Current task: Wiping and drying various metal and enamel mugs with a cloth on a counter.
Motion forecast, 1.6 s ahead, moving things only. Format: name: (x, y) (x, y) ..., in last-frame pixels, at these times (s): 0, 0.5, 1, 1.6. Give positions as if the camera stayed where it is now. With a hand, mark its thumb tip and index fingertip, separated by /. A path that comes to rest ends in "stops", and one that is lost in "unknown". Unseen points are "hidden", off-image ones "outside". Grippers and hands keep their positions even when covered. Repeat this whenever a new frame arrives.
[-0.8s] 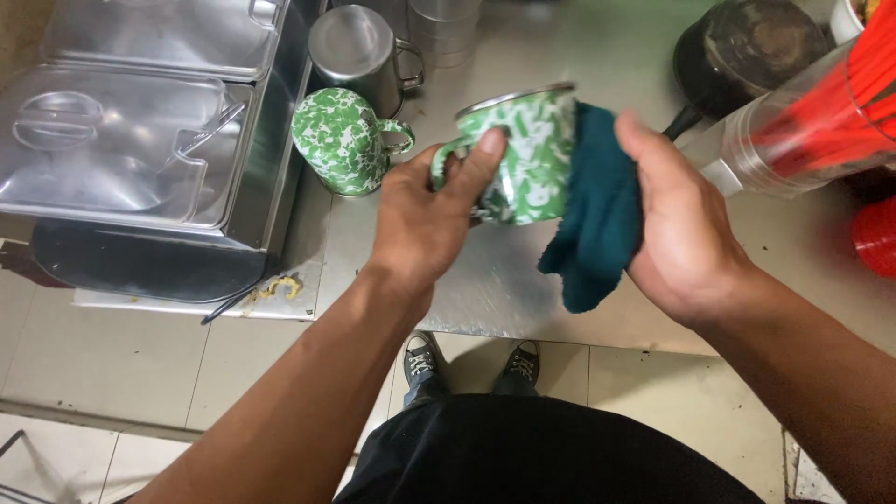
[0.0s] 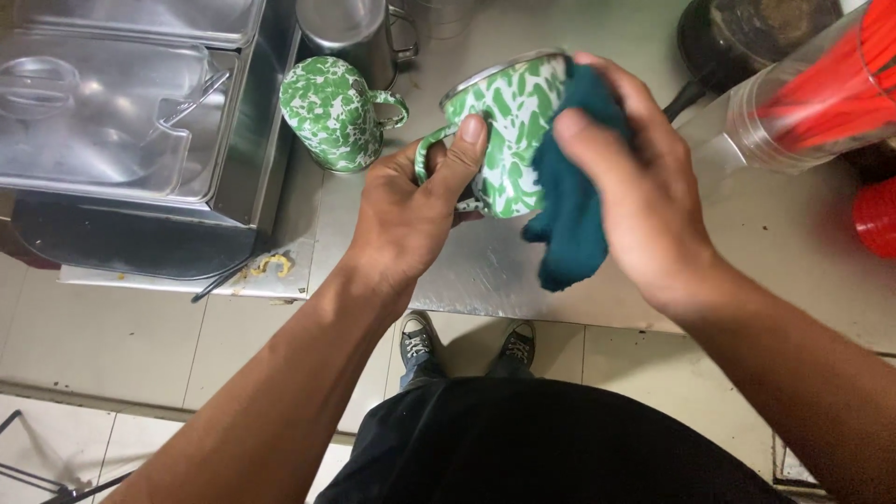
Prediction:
green and white marbled enamel mug: (507, 134) (530, 131) (530, 138) (513, 190)
dark teal cloth: (574, 182) (589, 190) (590, 184) (571, 254)
left hand: (476, 124)/(464, 187) (500, 116)/(502, 170) (506, 120)/(500, 173) (481, 170)/(484, 209)
right hand: (561, 129)/(564, 64) (586, 128)/(580, 83) (604, 126)/(589, 99) (566, 187)/(542, 175)

